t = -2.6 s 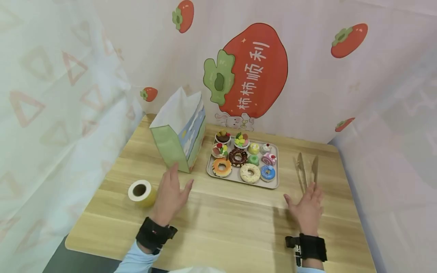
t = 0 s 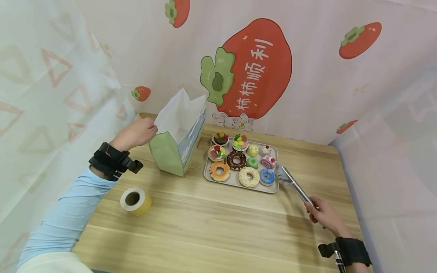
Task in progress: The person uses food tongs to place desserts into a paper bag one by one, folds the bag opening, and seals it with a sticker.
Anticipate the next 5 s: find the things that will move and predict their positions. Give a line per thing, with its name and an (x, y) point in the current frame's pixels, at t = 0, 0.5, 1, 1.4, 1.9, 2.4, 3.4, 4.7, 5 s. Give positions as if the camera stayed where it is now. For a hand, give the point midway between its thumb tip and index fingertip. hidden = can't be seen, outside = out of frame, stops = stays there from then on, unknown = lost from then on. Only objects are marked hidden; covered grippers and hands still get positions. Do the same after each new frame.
metal food tongs: (298, 190) (291, 187) (285, 185) (287, 188) (290, 192) (291, 187) (288, 184) (246, 133) (234, 124)
blue frosted donut: (267, 177) (267, 177) (267, 177) (266, 176) (269, 174) (267, 169) (265, 167) (219, 119) (204, 112)
left hand: (150, 130) (150, 132) (150, 132) (150, 132) (150, 132) (152, 133) (154, 135) (158, 136) (159, 137)
right hand: (302, 205) (296, 202) (291, 199) (292, 201) (293, 206) (293, 205) (290, 201) (252, 152) (240, 142)

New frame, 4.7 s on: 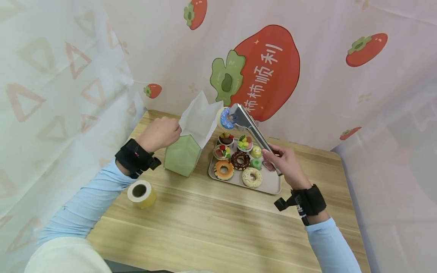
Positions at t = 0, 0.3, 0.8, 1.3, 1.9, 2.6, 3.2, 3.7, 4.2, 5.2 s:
metal food tongs: (254, 133) (243, 123) (228, 122) (212, 124) (197, 124) (198, 129) (222, 122) (265, 111) (291, 153) (293, 176)
blue frosted donut: (227, 118) (214, 111) (202, 117) (195, 133) (194, 135) hidden hidden hidden hidden hidden
right hand: (258, 151) (248, 141) (237, 137) (225, 136) (208, 121) (207, 127) (235, 127) (281, 135) (303, 172) (304, 190)

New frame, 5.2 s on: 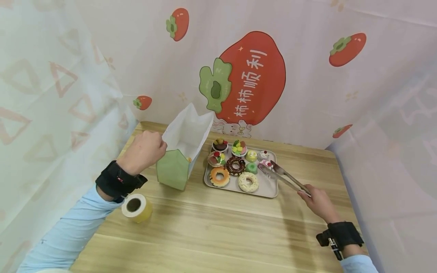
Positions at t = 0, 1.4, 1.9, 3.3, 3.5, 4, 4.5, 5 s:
metal food tongs: (287, 177) (290, 180) (287, 168) (225, 136) (220, 137) (209, 135) (217, 132) (260, 134)
pink swirl roll cake: (266, 166) (268, 163) (265, 149) (195, 128) (191, 143) (192, 155) stops
right hand: (298, 191) (302, 198) (302, 191) (241, 149) (233, 147) (219, 144) (230, 139) (277, 153)

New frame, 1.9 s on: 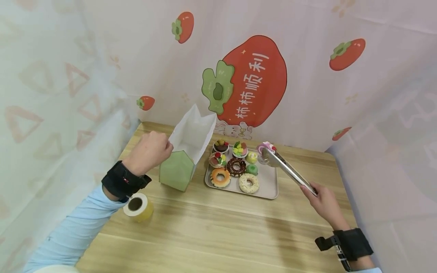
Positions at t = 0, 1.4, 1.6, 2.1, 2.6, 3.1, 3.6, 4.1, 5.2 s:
metal food tongs: (287, 169) (228, 137) (223, 138) (212, 136) (220, 133) (262, 135) (281, 157) (282, 166) (282, 165)
pink swirl roll cake: (266, 150) (198, 129) (194, 143) (195, 156) stops
right hand: (303, 192) (244, 149) (235, 147) (221, 145) (232, 140) (278, 154) (293, 174) (292, 179) (290, 179)

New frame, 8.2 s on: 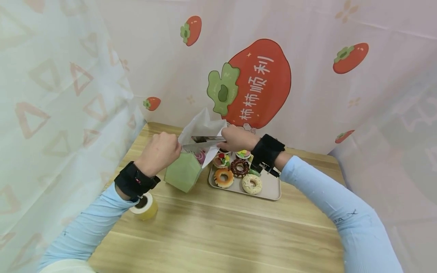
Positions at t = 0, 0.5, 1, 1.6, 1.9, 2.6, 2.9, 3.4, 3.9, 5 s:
metal food tongs: (206, 142) (209, 139) (236, 136) (282, 161) (280, 174) (275, 189) (276, 190) (279, 194) (288, 180) (271, 145)
cream frosted donut: (252, 184) (252, 184) (252, 184) (252, 184) (252, 184) (252, 184) (252, 182) (252, 182) (259, 164) (238, 131)
right hand: (218, 147) (219, 143) (249, 147) (295, 179) (291, 192) (286, 206) (287, 207) (290, 211) (302, 201) (284, 166)

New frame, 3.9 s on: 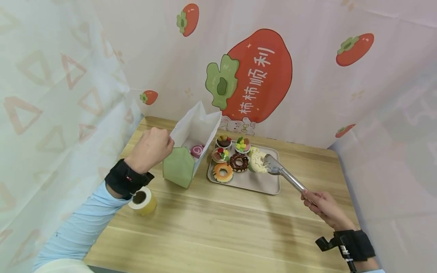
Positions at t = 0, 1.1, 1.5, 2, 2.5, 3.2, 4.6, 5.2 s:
metal food tongs: (288, 176) (271, 141) (254, 129) (233, 129) (213, 137) (202, 146) (271, 146) (276, 172)
cream frosted donut: (258, 160) (238, 126) (220, 116) (198, 124) (188, 144) hidden hidden hidden
right hand: (301, 197) (284, 162) (269, 151) (251, 148) (227, 147) (212, 148) (287, 165) (287, 185)

